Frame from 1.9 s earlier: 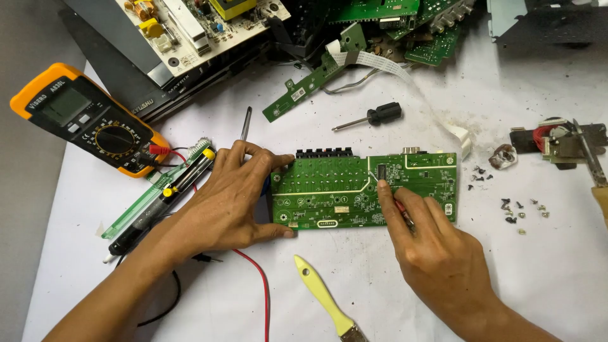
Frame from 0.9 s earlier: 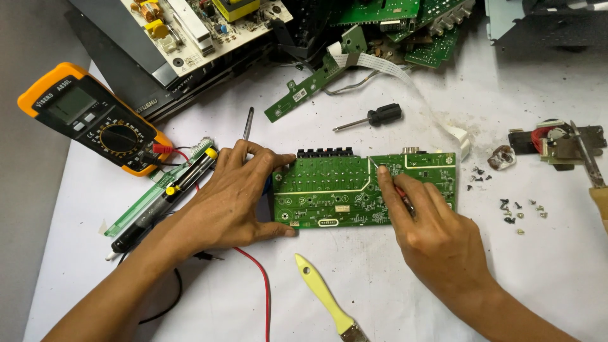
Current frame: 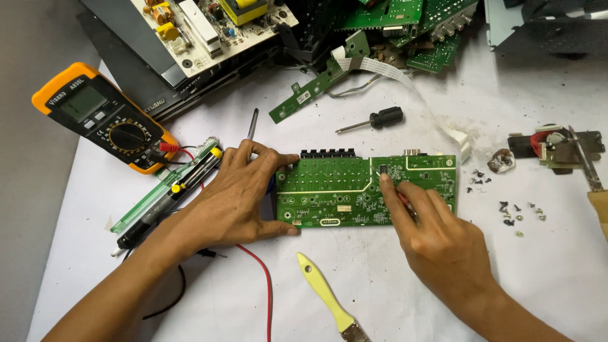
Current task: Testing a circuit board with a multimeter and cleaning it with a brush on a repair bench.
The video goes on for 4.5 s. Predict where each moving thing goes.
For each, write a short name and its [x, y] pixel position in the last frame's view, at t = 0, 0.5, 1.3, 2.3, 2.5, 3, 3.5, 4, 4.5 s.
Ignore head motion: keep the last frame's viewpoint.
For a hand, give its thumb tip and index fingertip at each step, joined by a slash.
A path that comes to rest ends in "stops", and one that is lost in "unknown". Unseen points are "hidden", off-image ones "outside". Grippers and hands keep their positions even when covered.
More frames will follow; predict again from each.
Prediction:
small screwdriver with clear handle and red collar: [405, 201] [401, 207] [405, 249] [395, 312] stops
yellow-handled paintbrush: [335, 305] [335, 305] [335, 305] [423, 207] [455, 189] [441, 197] [370, 179] [342, 213] [400, 326]
right hand: [417, 199]/[386, 176] [411, 202]/[384, 184] [393, 246]/[380, 224] [396, 214]/[391, 182] [418, 199]/[419, 173] [405, 187]/[412, 166] [363, 175]/[364, 166] [326, 206]/[324, 191] [465, 313]/[461, 311]

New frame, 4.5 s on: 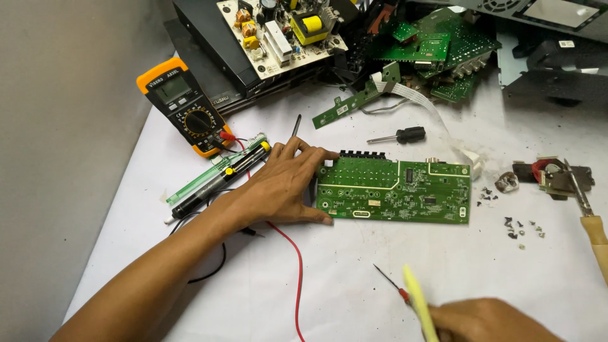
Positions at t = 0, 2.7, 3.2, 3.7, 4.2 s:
yellow-handled paintbrush: [420, 306] [139, 223] stops
red multimeter probe with lead: [300, 261] hidden [374, 276] [390, 261] [397, 188]
black multimeter probe with lead: [247, 232] [286, 201] [334, 224] [274, 203] [287, 159]
left hand: [330, 226]/[335, 158] [296, 230]/[284, 201] [344, 231]/[355, 246] [284, 200]/[324, 189] [306, 160]/[303, 159]

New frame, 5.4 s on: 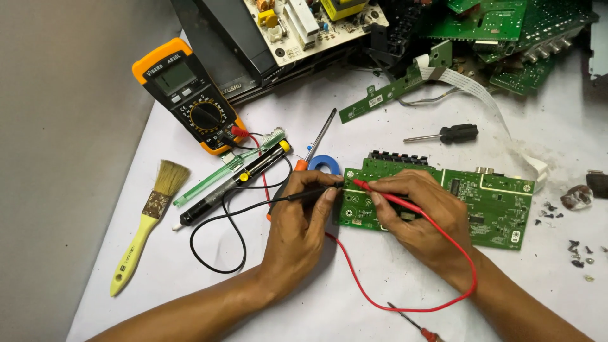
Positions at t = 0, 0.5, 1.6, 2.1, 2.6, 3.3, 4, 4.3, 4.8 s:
red multimeter probe with lead: [389, 198] [391, 200] [444, 270] [400, 199] [424, 201] [463, 219] [455, 207] [455, 208] [465, 204]
black multimeter probe with lead: [312, 193] [312, 192] [304, 191] [308, 204] [328, 211] [321, 176] [322, 173] [324, 176] [326, 178]
left hand: [330, 189]/[333, 182] [329, 188]/[335, 181] [318, 192]/[321, 189] [331, 208]/[341, 195] [340, 206]/[337, 186] [344, 182]/[345, 172] stops
right hand: [372, 195]/[374, 185] [375, 195]/[376, 187] [424, 332]/[430, 316] [377, 242]/[382, 224] [398, 226]/[399, 216] [487, 265]/[451, 192] [450, 206]/[447, 193] [450, 206]/[448, 194] [454, 203]/[453, 191]

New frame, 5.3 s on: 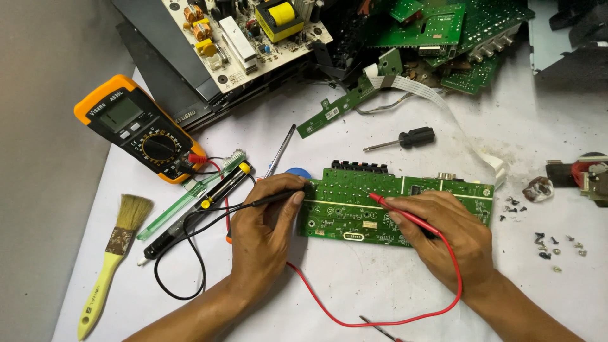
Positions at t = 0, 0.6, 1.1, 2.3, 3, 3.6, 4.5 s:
left hand: [296, 194]/[301, 184] [297, 195]/[300, 187] [297, 198]/[301, 188] [297, 199]/[302, 189] [294, 199]/[303, 195] stops

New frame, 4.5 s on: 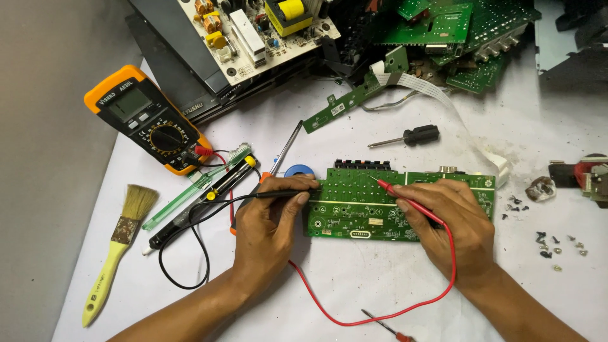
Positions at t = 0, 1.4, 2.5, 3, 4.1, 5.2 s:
red multimeter probe with lead: [411, 201] [461, 170] [449, 204] stops
black multimeter probe with lead: [283, 194] [323, 238] [325, 234] stops
left hand: [300, 193]/[308, 189] [341, 243]/[346, 232] [341, 240]/[346, 230] stops
right hand: [400, 202]/[398, 190] [431, 214]/[438, 173] [433, 204]/[432, 189] [430, 204]/[427, 197] [429, 203]/[427, 191] [428, 203]/[426, 190]

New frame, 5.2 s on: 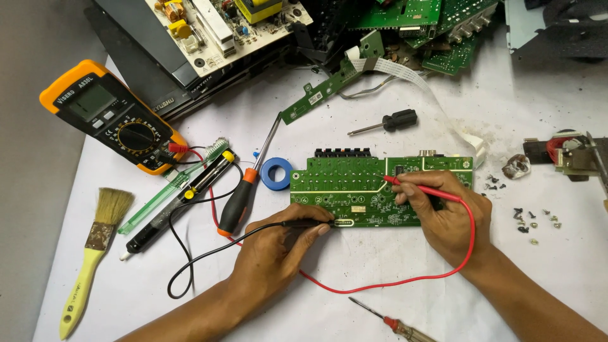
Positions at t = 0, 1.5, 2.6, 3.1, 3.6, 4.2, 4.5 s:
red multimeter probe with lead: [423, 188] [423, 189] [416, 199] [431, 193] [413, 184] [412, 187] [430, 185]
right hand: [407, 187]/[404, 175] [406, 191]/[405, 178] [398, 199]/[397, 186] [413, 186]/[414, 181] [396, 183]/[396, 171] [396, 187]/[395, 174] [412, 180]/[411, 172]

